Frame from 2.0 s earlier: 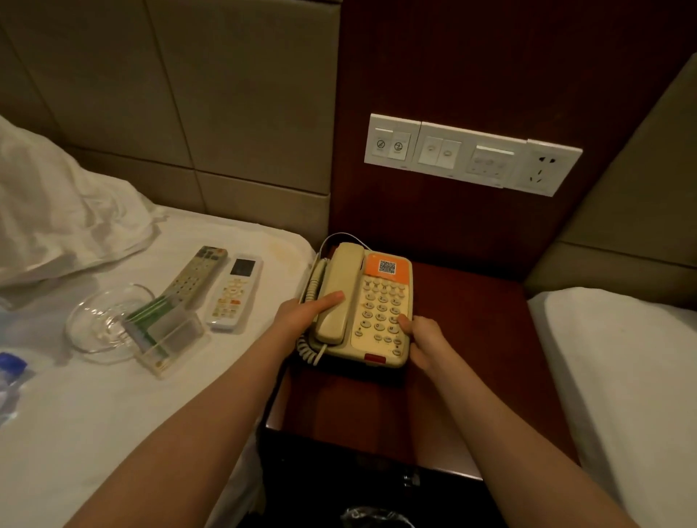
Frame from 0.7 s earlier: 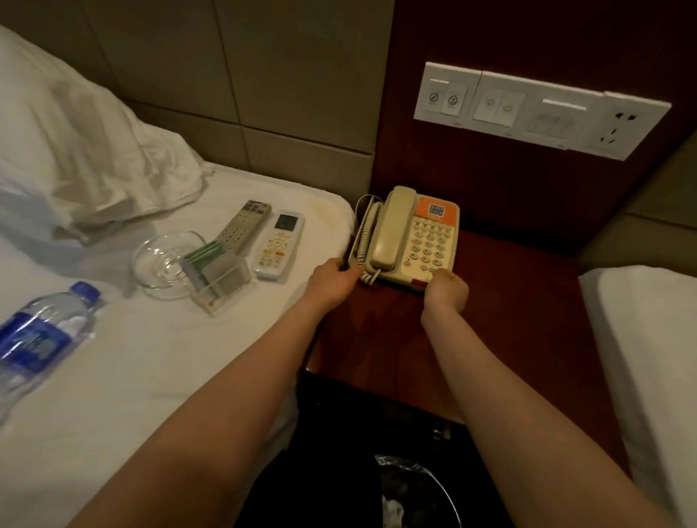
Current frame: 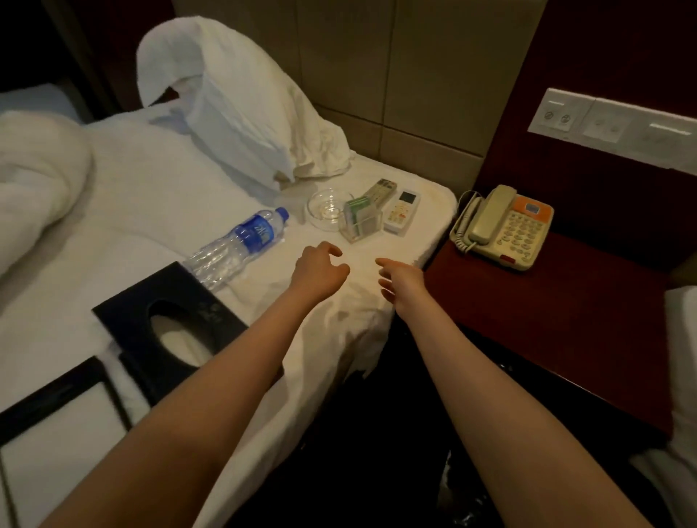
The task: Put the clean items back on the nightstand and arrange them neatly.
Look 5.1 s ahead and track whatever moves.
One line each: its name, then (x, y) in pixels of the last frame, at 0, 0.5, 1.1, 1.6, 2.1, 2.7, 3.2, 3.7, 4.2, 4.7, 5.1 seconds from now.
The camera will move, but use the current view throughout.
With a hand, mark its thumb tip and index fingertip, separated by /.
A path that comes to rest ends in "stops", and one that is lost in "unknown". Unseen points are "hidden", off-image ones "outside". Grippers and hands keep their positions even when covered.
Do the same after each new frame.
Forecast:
black tissue box: (180, 332) (205, 344) (222, 337) (279, 292) (415, 245) (558, 265) (578, 258) (571, 261) stops
left hand: (345, 266)/(338, 252) (213, 305)/(196, 287) (188, 334)/(180, 299) (254, 276)/(241, 238) (430, 255)/(367, 222) (560, 277)/(505, 260) (557, 285)/(570, 250) (552, 284)/(570, 255) (548, 276)/(569, 249) (500, 259)/(504, 237) (398, 265)/(399, 250)
right hand: (385, 269)/(373, 262) (228, 332)/(245, 326) (223, 342)/(257, 335) (295, 291)/(318, 299) (441, 249)/(460, 276) (585, 265)/(597, 296) (596, 254)/(606, 281) (589, 257)/(603, 280) (595, 251)/(610, 277) (551, 254)/(559, 255) (461, 262)/(457, 264)

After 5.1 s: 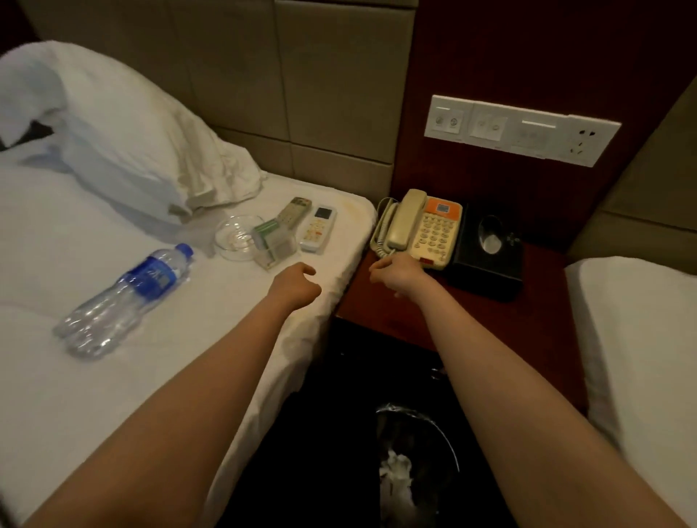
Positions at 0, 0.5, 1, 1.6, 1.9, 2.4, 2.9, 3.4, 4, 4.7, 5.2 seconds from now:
notepad in black holder: outside outside outside outside outside (138, 383) (295, 311) (417, 296) (571, 323) (556, 283) (544, 272)
black pen: outside outside outside outside outside (116, 384) (302, 298) (436, 280) (584, 317) (564, 282) (550, 274)
left hand: (313, 288)/(314, 271) (173, 350)/(174, 329) outside outside outside (77, 392)/(97, 388) (254, 304)/(270, 297) (384, 275)/(391, 273) (541, 328)/(529, 289) (557, 299)/(543, 277) (549, 293)/(530, 278)
right hand: (375, 275)/(373, 277) (228, 334)/(223, 333) (96, 454)/(81, 448) outside (27, 512)/(26, 515) (165, 401)/(168, 398) (316, 331)/(325, 326) (438, 310)/(447, 308) (605, 346)/(601, 346) (592, 299)/(594, 302) (574, 287)/(577, 291)

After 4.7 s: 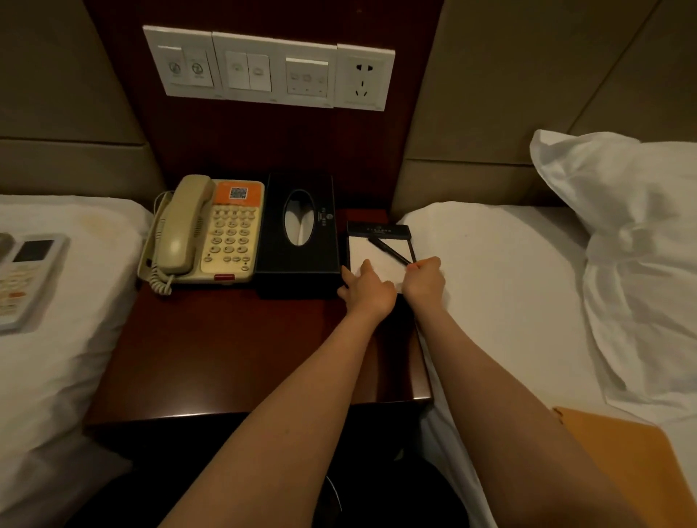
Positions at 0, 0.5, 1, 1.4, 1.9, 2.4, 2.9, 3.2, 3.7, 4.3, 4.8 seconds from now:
notepad in black holder: (381, 258) (368, 246) (367, 244) (366, 244) (362, 250) stops
black pen: (390, 251) (378, 243) (373, 246) (372, 247) (360, 235) (367, 251) stops
left hand: (382, 282)/(365, 256) (375, 274)/(355, 259) (373, 277)/(355, 256) (362, 286)/(357, 261) (296, 285)/(297, 265) (91, 334)/(99, 313) outside outside outside outside outside
right hand: (417, 267)/(420, 266) (400, 255)/(405, 257) (393, 259)/(398, 263) (381, 261)/(386, 257) (355, 258)/(344, 250) (171, 316)/(150, 315) outside outside outside outside outside

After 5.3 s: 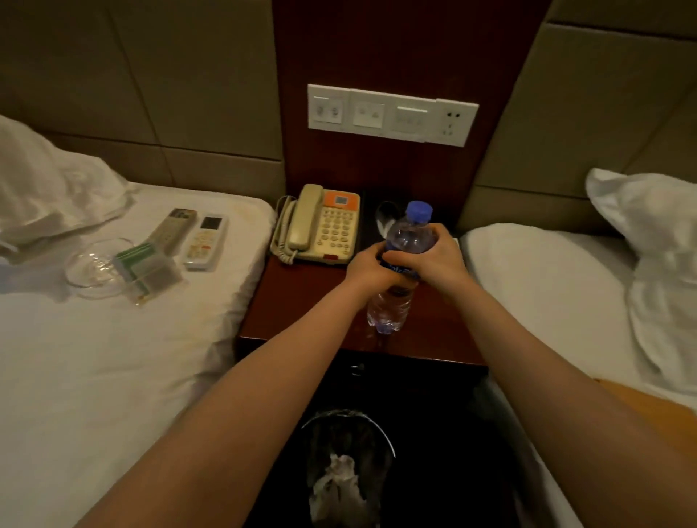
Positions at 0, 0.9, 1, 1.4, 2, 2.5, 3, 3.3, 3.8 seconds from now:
water bottle with blue label: (401, 270) (471, 256) stops
clear holder with green cards: (146, 272) (146, 272) (146, 272) (146, 272) (146, 272) (144, 265) (155, 264) (205, 259) (309, 270)
glass ashtray: (99, 268) (99, 268) (99, 268) (99, 268) (99, 268) (99, 268) (106, 267) (131, 274) (244, 272)
left hand: (417, 282)/(398, 249) (470, 263)/(454, 241) (462, 266)/(446, 243) (379, 264)/(371, 243) (171, 267)/(170, 256) (67, 294)/(79, 303) (105, 289)/(114, 286) (112, 292)/(125, 292) (230, 286)/(234, 290)
right hand: (383, 255)/(412, 229) (458, 247)/(482, 225) (458, 250)/(488, 227) (444, 256)/(479, 247) (233, 262)/(256, 246) (121, 292)/(160, 242) (130, 286)/(177, 240) (179, 279)/(226, 241) (282, 280)/(330, 249)

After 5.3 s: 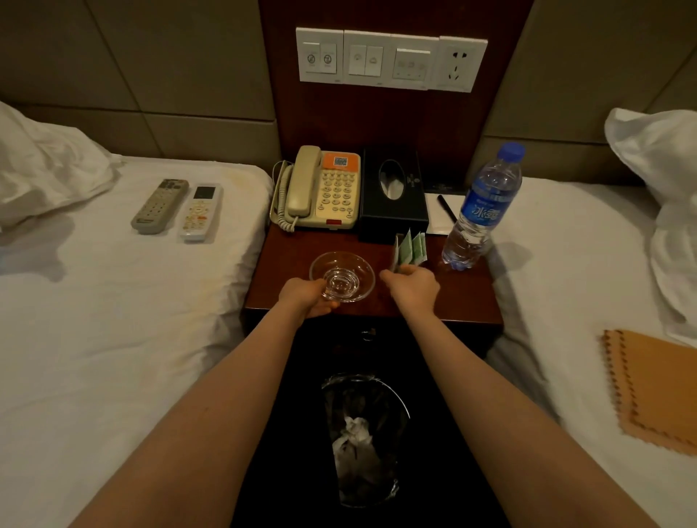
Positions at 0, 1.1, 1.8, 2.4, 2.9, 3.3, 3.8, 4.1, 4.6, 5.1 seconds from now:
clear holder with green cards: (409, 253) (402, 253) (412, 256) (419, 245) stops
glass ashtray: (342, 278) (345, 274) (354, 273) (362, 272) (372, 268) (372, 268) (377, 266) stops
grey TV remote: (160, 206) (160, 206) (160, 206) (160, 206) (160, 206) (160, 206) (160, 206) (160, 206) (162, 205) (182, 211)
white air conditioner remote: (200, 211) (200, 211) (200, 211) (200, 211) (200, 211) (200, 211) (200, 211) (200, 211) (200, 207) (229, 215)
left hand: (323, 282)/(319, 289) (325, 280)/(328, 289) (335, 280)/(334, 286) (342, 277)/(344, 285) (357, 276)/(353, 283) (347, 268)/(345, 279) (227, 241)/(234, 248) (149, 235)/(152, 227) (160, 226)/(153, 222) (185, 229)/(173, 223)
right hand: (387, 271)/(392, 276) (385, 263)/(412, 227) (392, 273)/(446, 244) (396, 258)/(445, 241) (426, 258)/(437, 251) (435, 259)/(447, 236) (310, 239)/(308, 227) (218, 235)/(227, 226) (176, 222)/(223, 216) (216, 227)/(242, 227)

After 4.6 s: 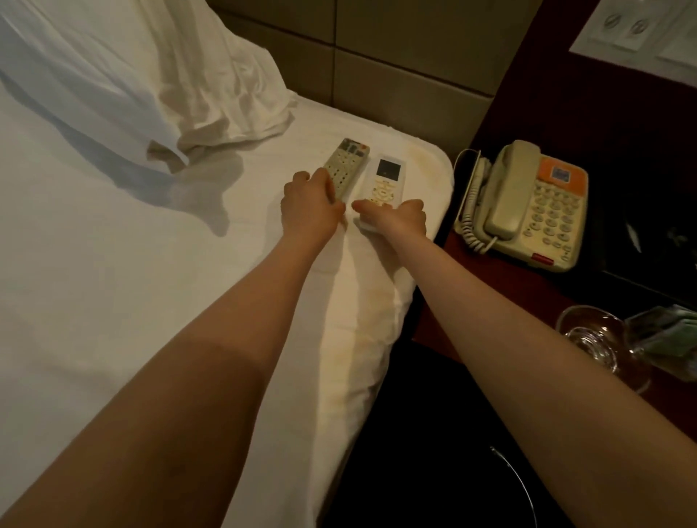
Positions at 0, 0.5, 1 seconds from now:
grey TV remote: (341, 172) (367, 190) (474, 275)
white air conditioner remote: (383, 188) (419, 211) (517, 297)
left hand: (337, 200)/(328, 192) (371, 216)/(357, 204) (480, 308)/(464, 309)
right hand: (355, 200)/(400, 205) (403, 223)/(423, 228) (493, 313)/(514, 324)

